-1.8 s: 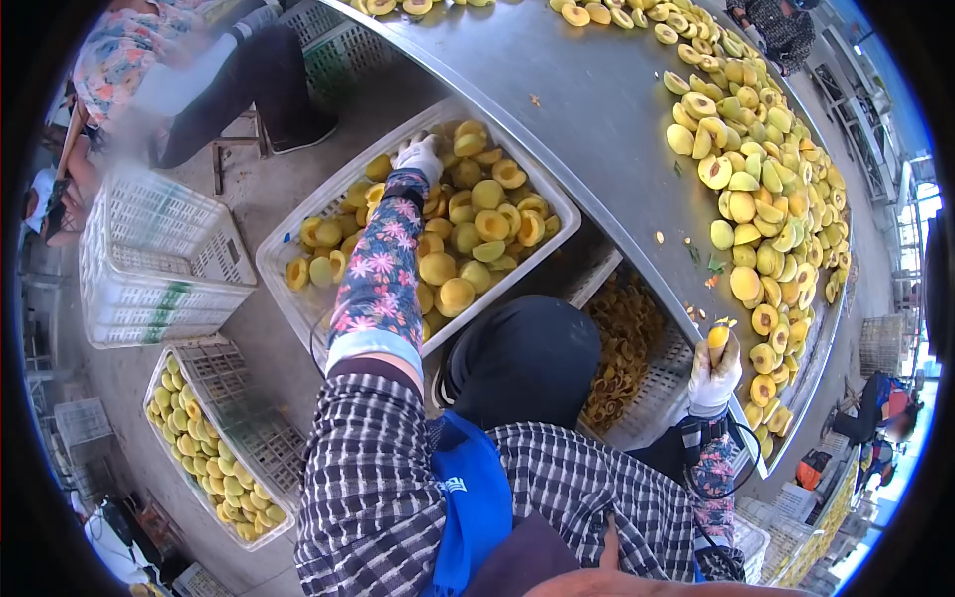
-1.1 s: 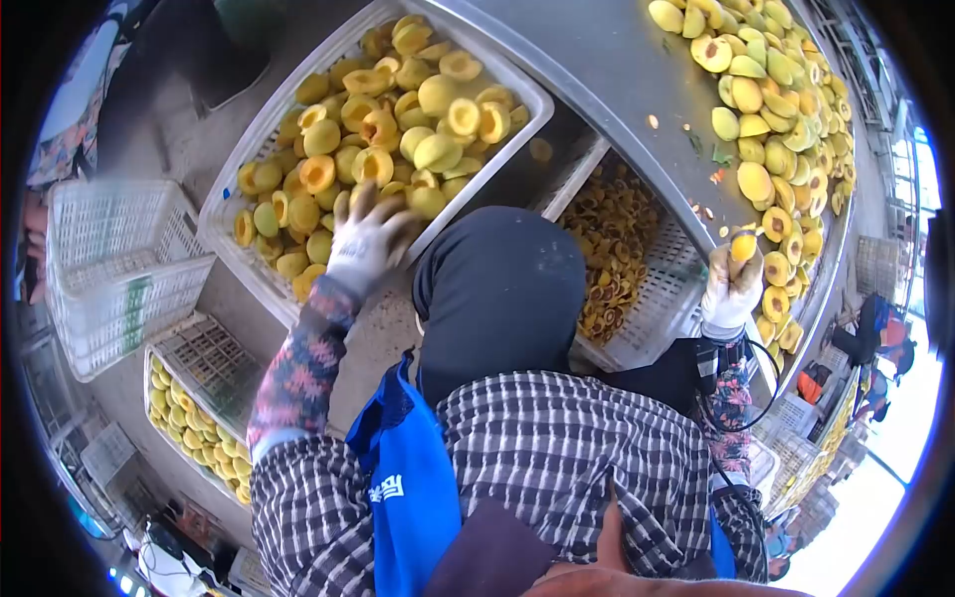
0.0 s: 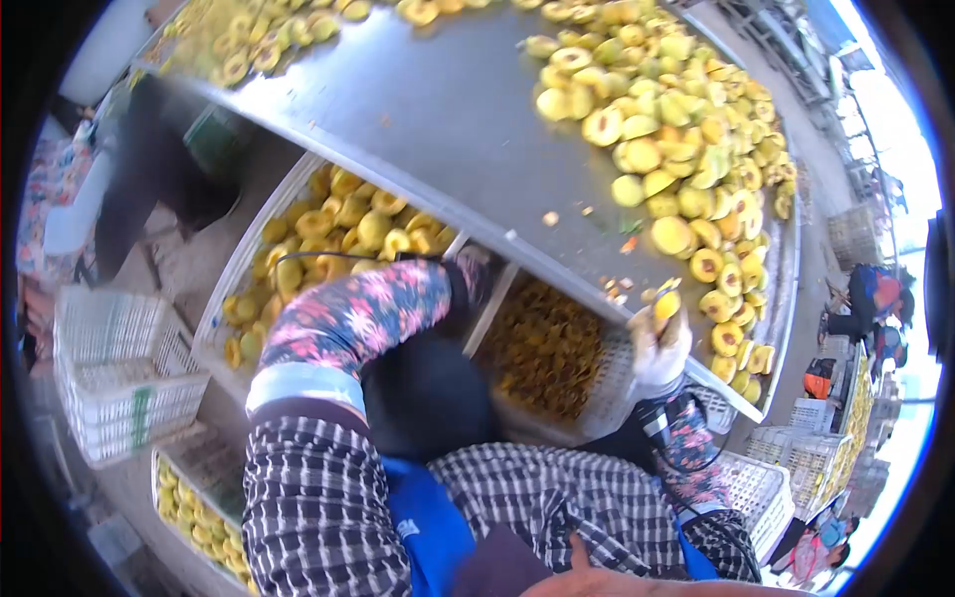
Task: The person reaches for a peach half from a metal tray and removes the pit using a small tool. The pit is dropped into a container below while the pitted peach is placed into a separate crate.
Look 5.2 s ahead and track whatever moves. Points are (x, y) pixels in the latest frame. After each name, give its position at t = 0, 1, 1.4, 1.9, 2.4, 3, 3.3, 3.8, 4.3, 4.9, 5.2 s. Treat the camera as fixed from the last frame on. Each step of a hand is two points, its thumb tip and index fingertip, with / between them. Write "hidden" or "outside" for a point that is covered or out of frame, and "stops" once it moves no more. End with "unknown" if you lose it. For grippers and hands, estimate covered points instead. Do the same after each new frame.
small wooden-handled pitting tool: (664, 313) (655, 320) (666, 308) (672, 310) (669, 314) (670, 363) (647, 380) (754, 356) (741, 358) (709, 390) (725, 384)
white crate of pitted peach halves: (331, 254) (338, 254) (341, 255) (329, 296) (352, 282) (392, 373) stops
yellow peach half: (716, 306) (716, 306) (716, 306) (716, 306) (716, 306) (716, 306) (716, 306) (732, 343) (692, 347) (664, 339) (663, 353)
left hand: (475, 272)/(483, 261) (519, 221)/(523, 213) (460, 284)/(469, 274) (421, 341)/(429, 331) (427, 344)/(431, 341) (400, 300)/(399, 253) (649, 327)/(654, 286) (678, 359)/(683, 335) (705, 321)/(705, 318) (714, 329)/(716, 324) (720, 339)/(719, 318)
right hand: (642, 319)/(653, 301) (649, 335)/(658, 300) (660, 333)/(665, 306) (663, 328)/(669, 304) (661, 333)/(674, 302) (661, 386)/(679, 353) (642, 405)/(650, 365) (742, 364)/(754, 349) (725, 375)/(742, 348) (703, 409)/(711, 388) (717, 396)/(736, 368)

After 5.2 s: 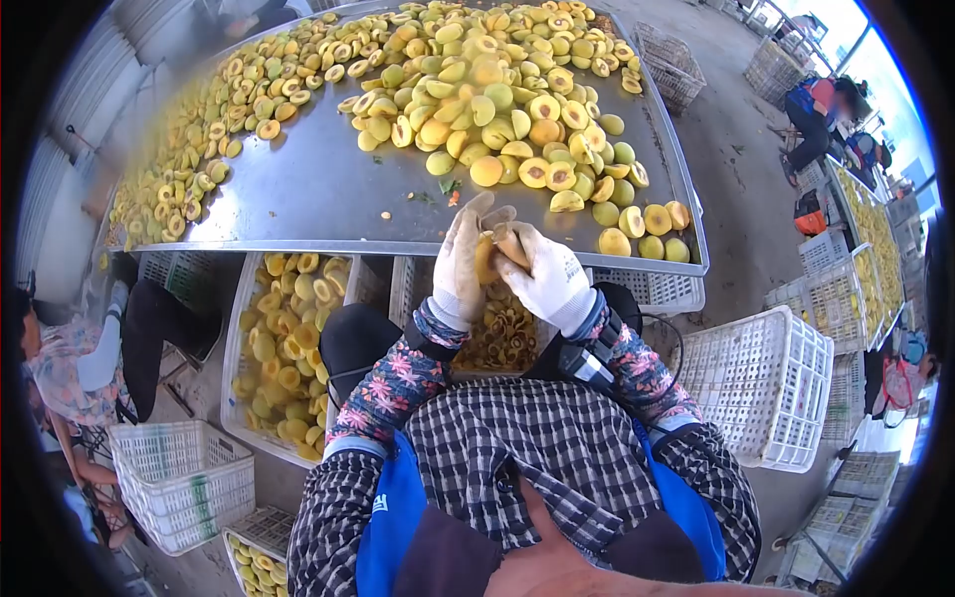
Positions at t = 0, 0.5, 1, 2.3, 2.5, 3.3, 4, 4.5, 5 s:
small wooden-handled pitting tool: (507, 245) (505, 260) (490, 266) (491, 278) (484, 275) (471, 291) (513, 326) (513, 316) (534, 254)
yellow peach half: (486, 257) (470, 246) (471, 255) (474, 263) (472, 253) (463, 270) hidden hidden hidden
yellow peach half: hidden hidden hidden hidden hidden hidden hidden (464, 176) (496, 224)
left hand: (460, 215)/(488, 202) (429, 212)/(469, 213) (433, 217)/(474, 223) (448, 218)/(482, 232) (439, 236)/(475, 227) (419, 224)/(472, 246) (468, 189)/(460, 158) (465, 171)/(472, 159) (454, 188)/(492, 191)
right hand: (505, 257)/(512, 226) (503, 281)/(509, 256) (493, 285)/(496, 264) (492, 295)/(494, 288) (486, 284)/(480, 285) (483, 294)/(475, 319) (510, 351)/(495, 329) (513, 337)/(503, 317) (531, 271)/(539, 253)

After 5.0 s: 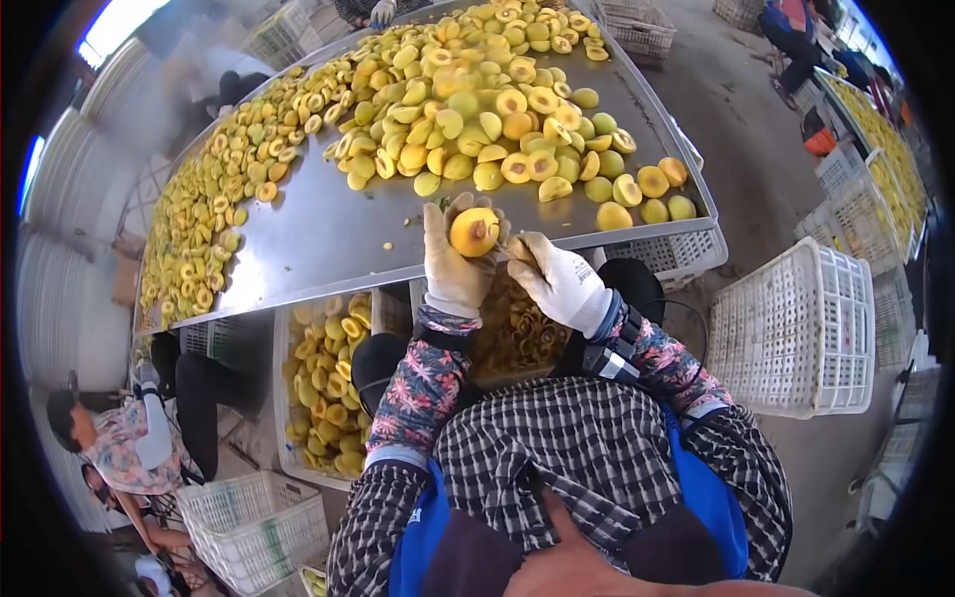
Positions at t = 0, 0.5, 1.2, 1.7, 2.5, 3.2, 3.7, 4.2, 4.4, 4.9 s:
small wooden-handled pitting tool: (515, 251) (504, 259) (512, 264) (505, 274) (512, 281) (518, 329) (594, 116) (554, 126) (533, 131) (497, 142)
yellow peach half: (475, 231) (484, 246) (488, 249) (486, 259) (501, 266) (439, 284) hidden hidden hidden hidden
left hand: (426, 208)/(463, 201) (452, 213)/(477, 222) (493, 246)/(494, 220) (466, 222)/(488, 229) (480, 225)/(500, 239) (420, 255)/(432, 254) (302, 265)/(295, 254) (388, 129)/(386, 116) (409, 118)/(403, 105) (434, 189)/(428, 168)
right hand: (515, 268)/(521, 249) (509, 282)/(512, 254) (515, 283)/(511, 268) (506, 291)/(505, 272) (524, 277)/(519, 311) (527, 345)/(521, 336) (586, 127)/(593, 120) (552, 100)/(553, 103) (545, 97)/(549, 101) (496, 151)/(494, 139)

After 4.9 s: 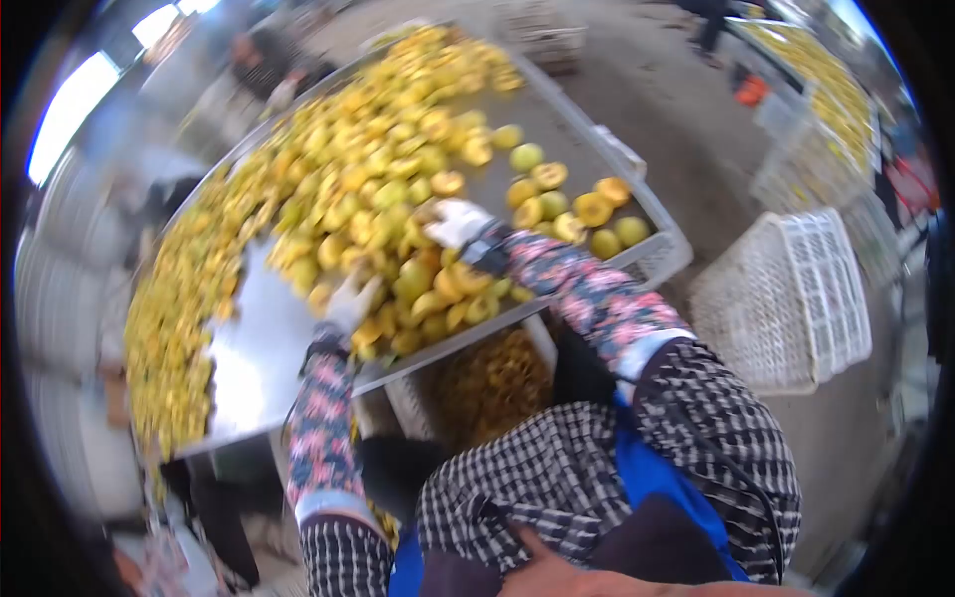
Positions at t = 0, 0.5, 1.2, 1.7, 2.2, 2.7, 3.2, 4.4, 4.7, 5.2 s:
small wooden-handled pitting tool: (425, 218) (457, 257) (521, 334) (486, 379) (489, 382) (496, 382) (493, 373) (477, 402) (460, 435) (486, 428)
yellow peach half: hidden hidden (431, 332) (460, 371) (470, 379) (465, 369) (475, 364) (450, 399) (432, 416) (343, 454)
left hand: (377, 283)/(365, 260) (452, 283)/(426, 264) (467, 331)/(437, 305) (410, 369)/(447, 336) (425, 370)/(460, 343) (449, 367)/(459, 343) (464, 356)/(460, 334) (434, 369)/(452, 380) (399, 389)/(432, 398) (310, 437)/(325, 433)
right hand: (426, 229)/(422, 214) (533, 258)/(517, 240) (514, 355)/(498, 329) (502, 398)/(498, 372) (502, 404)/(501, 381) (498, 410)/(495, 396) (499, 397)/(499, 377) (482, 413)/(475, 408) (452, 429)/(466, 442) (491, 430)/(489, 440)

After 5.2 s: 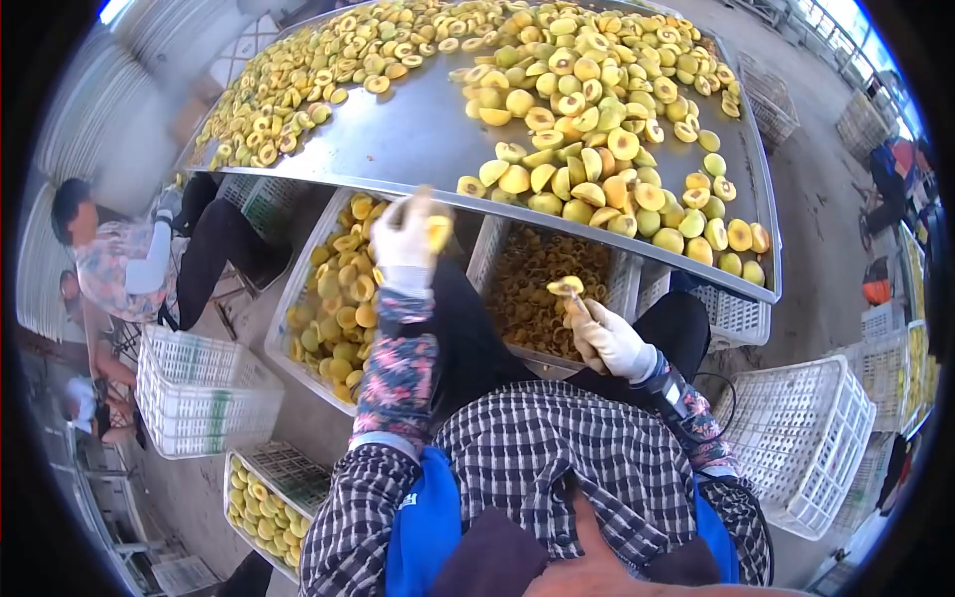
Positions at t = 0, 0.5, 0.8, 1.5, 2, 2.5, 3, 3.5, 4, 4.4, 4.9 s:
small wooden-handled pitting tool: (576, 309) (577, 314) (586, 303) (577, 241) (572, 250) (560, 260) (551, 267) (555, 271) (590, 312) (588, 308) (591, 282)
yellow peach half: (472, 187) (472, 187) (468, 175) (544, 217) (561, 228) (551, 238) (550, 244) (551, 250) hidden hidden hidden
yellow peach half: (494, 172) (494, 172) (494, 172) (494, 172) (494, 172) (494, 172) (494, 172) (494, 172) (494, 172) (513, 177) (504, 182)
left hand: (425, 193)/(435, 205) (464, 180)/(442, 166) (476, 180)/(459, 166) (509, 191)/(543, 189) (534, 207)/(559, 201) (523, 204)/(552, 215) (526, 206)/(549, 227) (528, 198)/(551, 234) (398, 206)/(388, 200) (509, 166)/(497, 157) (467, 152)/(501, 151)
right hand: (581, 313)/(567, 323) (579, 330)/(578, 297) (588, 328)/(588, 282) (577, 264)/(584, 236) (566, 270)/(574, 254) (556, 280)/(565, 264) (552, 287)/(557, 262) (567, 279)/(551, 297) (591, 328)/(591, 298) (593, 325)/(589, 294) (597, 297)/(595, 266)

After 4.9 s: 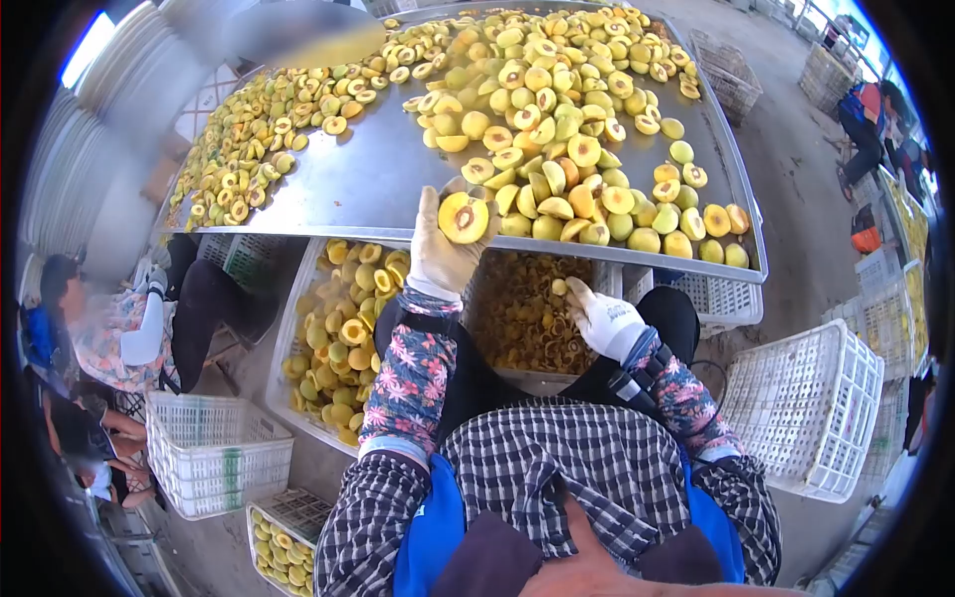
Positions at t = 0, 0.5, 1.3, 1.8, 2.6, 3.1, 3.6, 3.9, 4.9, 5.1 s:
small wooden-handled pitting tool: (570, 297) (579, 295) (584, 298) (563, 283) (550, 301) (550, 307) (550, 307) (572, 320) (572, 286) (560, 268)
yellow peach half: (463, 218) (528, 269) (540, 298) (546, 299) (540, 286) (551, 285) (557, 288) hidden hidden hidden
yellow peach half: hidden (484, 202) (484, 202) (484, 202) (484, 202) (484, 202) (484, 202) (484, 202) (490, 217) (526, 239)
left hand: (423, 192)/(458, 184) (505, 236)/(528, 236) (532, 273)/(546, 263) (548, 283)/(557, 264) (509, 253)/(533, 257) (541, 249)/(554, 268) (553, 255)/(566, 274) (493, 244)/(487, 246) (457, 198)/(492, 194) (492, 214)/(524, 211)
right hand: (577, 312)/(571, 281) (582, 311)/(582, 283) (590, 309)/(600, 267) (557, 301)/(565, 274) (550, 324)/(561, 301) (549, 326)/(551, 312) (559, 313)/(550, 335) (579, 322)/(569, 346) (574, 307)/(580, 278) (559, 289)/(571, 260)

